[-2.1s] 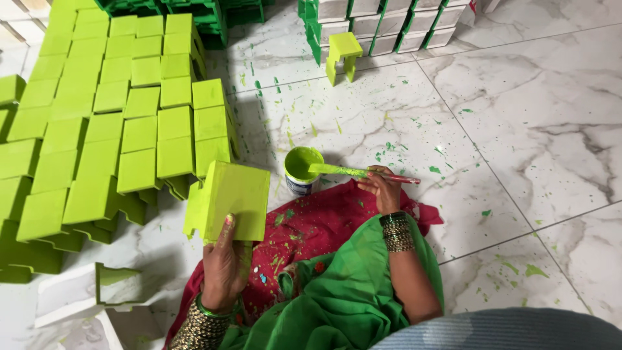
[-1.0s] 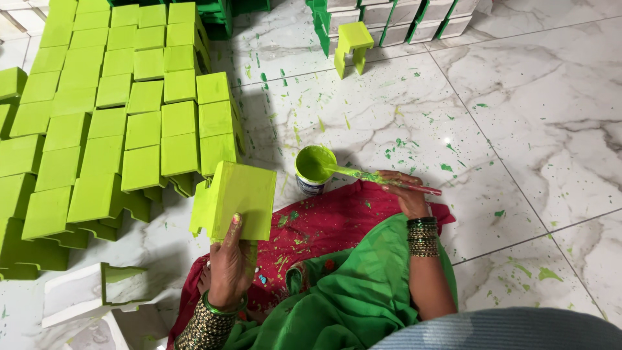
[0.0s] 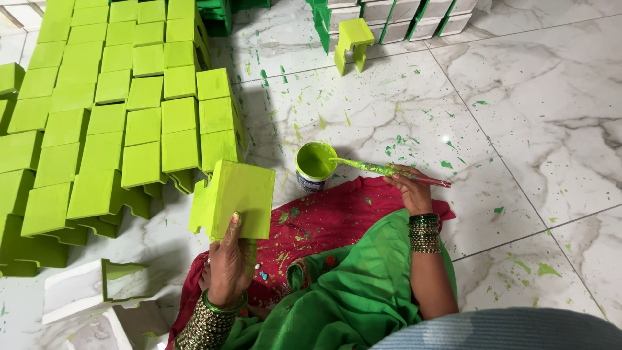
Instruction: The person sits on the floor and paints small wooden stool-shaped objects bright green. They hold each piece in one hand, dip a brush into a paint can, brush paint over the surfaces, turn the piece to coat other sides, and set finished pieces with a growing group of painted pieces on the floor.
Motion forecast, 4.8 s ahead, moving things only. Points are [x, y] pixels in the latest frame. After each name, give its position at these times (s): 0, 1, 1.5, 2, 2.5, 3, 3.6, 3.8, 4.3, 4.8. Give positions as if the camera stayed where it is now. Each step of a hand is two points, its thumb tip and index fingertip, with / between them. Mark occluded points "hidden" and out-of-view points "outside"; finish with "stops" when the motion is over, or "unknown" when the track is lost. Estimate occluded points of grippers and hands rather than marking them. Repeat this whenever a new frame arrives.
lime green wooden stool: [235, 200] [239, 201] [239, 200] [241, 202] [240, 202] [241, 201] [258, 203] [254, 202] [256, 201] [261, 201]
left hand: [234, 219]/[233, 203] [238, 217]/[239, 203] [237, 218]/[238, 204] [238, 218]/[239, 204] [237, 218]/[239, 204] [239, 217]/[239, 202] [255, 219]/[257, 204] [249, 220]/[249, 203] [252, 217]/[253, 204] [257, 217]/[260, 205]
right hand: [398, 176]/[398, 168] [395, 172]/[391, 166] [394, 172]/[394, 169] [393, 172]/[395, 171] [394, 172]/[396, 172] [393, 171]/[393, 169] [392, 176]/[393, 167] [394, 175]/[395, 165] [387, 178]/[387, 167] [386, 178]/[385, 176]

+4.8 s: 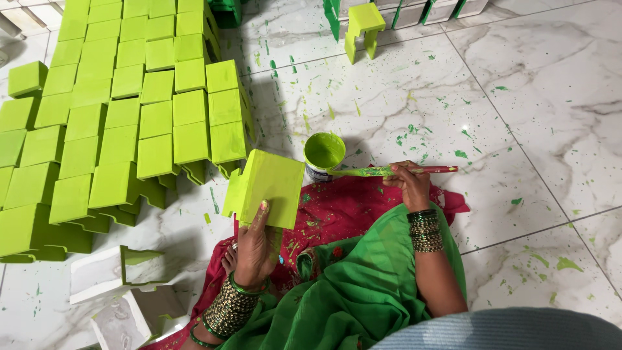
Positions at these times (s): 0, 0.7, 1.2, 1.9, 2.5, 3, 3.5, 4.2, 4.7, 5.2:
lime green wooden stool: [267, 190] [267, 187] [281, 191] [298, 198] [297, 199] [301, 200] [300, 202] [299, 202] [298, 200] [295, 198]
red-handled paintbrush: [394, 171] [406, 159] [413, 168] [384, 170] [394, 173] [434, 158] [416, 152] [406, 146] [390, 172] [432, 162]
left hand: [263, 206]/[266, 194] [268, 204]/[271, 191] [297, 217]/[293, 196] [312, 231]/[312, 205] [311, 234]/[310, 208] [311, 234]/[311, 205] [313, 240]/[311, 205] [245, 205]/[295, 190] [241, 204]/[289, 188] [238, 205]/[286, 187]
right hand: [397, 167]/[395, 165] [415, 162]/[414, 154] [423, 166]/[421, 162] [385, 167]/[384, 157] [395, 171]/[394, 162] [433, 153]/[435, 151] [411, 147]/[411, 148] [397, 145]/[397, 144] [384, 173]/[380, 167] [423, 163]/[422, 163]

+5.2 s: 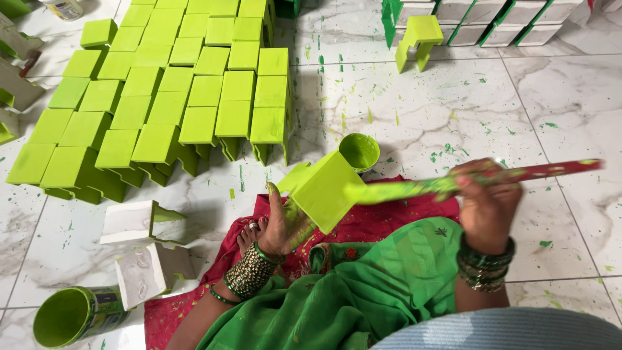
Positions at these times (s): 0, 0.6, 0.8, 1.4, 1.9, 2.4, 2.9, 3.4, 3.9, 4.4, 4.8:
lime green wooden stool: [325, 191] [321, 186] [321, 188] [314, 200] [304, 203] [309, 179] [284, 160] [253, 148] [246, 152] [272, 161] [248, 155]
red-handled paintbrush: [473, 180] [475, 181] [438, 186] [487, 185] [462, 213] [486, 216] [508, 191] [460, 196] [449, 182] [417, 179] [419, 175]
left hand: [270, 186]/[317, 178] [266, 183]/[316, 177] [266, 185]/[311, 175] [253, 185]/[310, 180] [244, 187]/[301, 184] [247, 184]/[300, 172] [218, 178]/[274, 154] [183, 177]/[236, 141] [179, 187]/[228, 152] [214, 185]/[257, 156] [209, 179]/[258, 157]
right hand: [464, 179]/[462, 179] [464, 178]/[466, 176] [432, 185]/[432, 182] [480, 186]/[485, 175] [441, 215]/[443, 202] [483, 223]/[483, 212] [519, 200]/[518, 192] [468, 197]/[467, 192] [446, 180]/[449, 173] [410, 173]/[412, 168] [414, 171]/[415, 166]

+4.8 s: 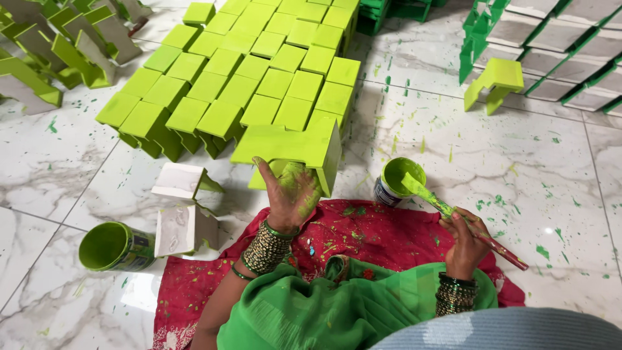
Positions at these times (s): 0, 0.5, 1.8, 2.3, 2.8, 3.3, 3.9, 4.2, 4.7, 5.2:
lime green wooden stool: [299, 154] [294, 160] [294, 157] [298, 160] [302, 161] [304, 160] [315, 156] [320, 154] [304, 163] [303, 161]
red-handled paintbrush: [462, 221] [418, 218] [391, 245] [396, 253] [397, 258] [399, 258] [408, 261] [393, 263] [567, 278] [448, 266]
left hand: [258, 166]/[307, 158] [257, 160]/[309, 144] [271, 165]/[315, 155] [263, 162]/[310, 147] [262, 162]/[310, 145] [261, 162]/[312, 144] [257, 161]/[307, 145] [257, 161]/[311, 146] [242, 172]/[281, 157] [245, 168]/[291, 150]
right hand: [457, 214]/[460, 210] [442, 243]/[446, 227] [390, 254]/[398, 243] [398, 266]/[407, 256] [397, 273]/[406, 262] [400, 273]/[407, 262] [412, 278]/[419, 267] [388, 271]/[396, 260] [577, 283]/[566, 275] [448, 275]/[457, 261]

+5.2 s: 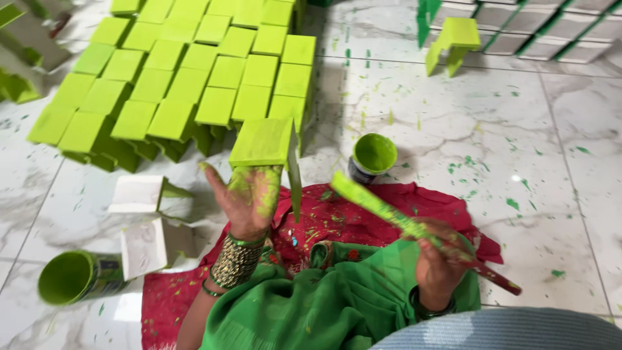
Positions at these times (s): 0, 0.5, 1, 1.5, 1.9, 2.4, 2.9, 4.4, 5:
lime green wooden stool: [266, 151] [273, 148] [283, 154] [288, 157] [285, 156] [286, 157] [201, 158] outside [331, 19]
red-handled paintbrush: [424, 233] [397, 227] [429, 218] [404, 224] [430, 230] [436, 233] [440, 171] [409, 170] [437, 184]
left hand: [204, 168]/[251, 141] [205, 165]/[257, 139] [208, 166]/[256, 147] [209, 169]/[257, 151] [203, 168]/[247, 152] [206, 173]/[252, 154] [133, 189]/[176, 154] outside [304, 26]/[305, 27]
right hand: [425, 242]/[432, 227] [397, 232]/[400, 217] [441, 224]/[441, 212] [409, 226]/[411, 215] [438, 236]/[440, 225] [443, 234]/[446, 226] [439, 168]/[444, 164] [427, 166]/[423, 159] [448, 187]/[447, 178]

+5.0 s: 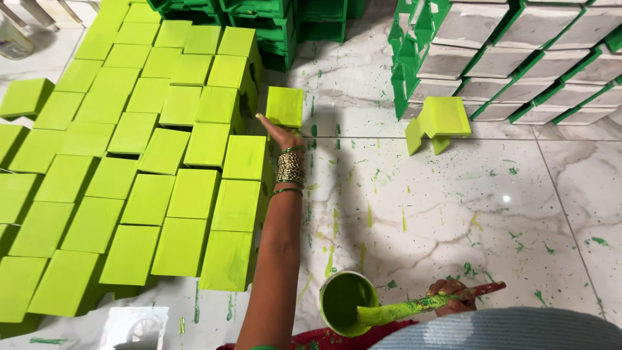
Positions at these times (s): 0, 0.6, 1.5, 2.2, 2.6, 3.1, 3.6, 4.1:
lime green wooden stool: [284, 107] [259, 105] [265, 114] stops
lime green wooden stool: [440, 122] [440, 122] [440, 122] [436, 124] [455, 127] outside [271, 348] outside
red-handled paintbrush: [432, 302] [436, 304] [417, 310] [425, 305] [392, 308] [418, 295] [373, 286] [374, 280]
left hand: [252, 113]/[257, 105] [237, 107]/[242, 107] [415, 110]/[417, 115] [437, 126]/[439, 127] [429, 126]/[433, 129] outside/[291, 330] outside/[261, 347] outside
right hand: [446, 307]/[445, 297] [451, 306]/[449, 295] [414, 317]/[411, 307] [404, 309]/[398, 297] [409, 307]/[404, 301] [429, 294]/[428, 287] [362, 291]/[364, 284] [363, 285]/[368, 279]

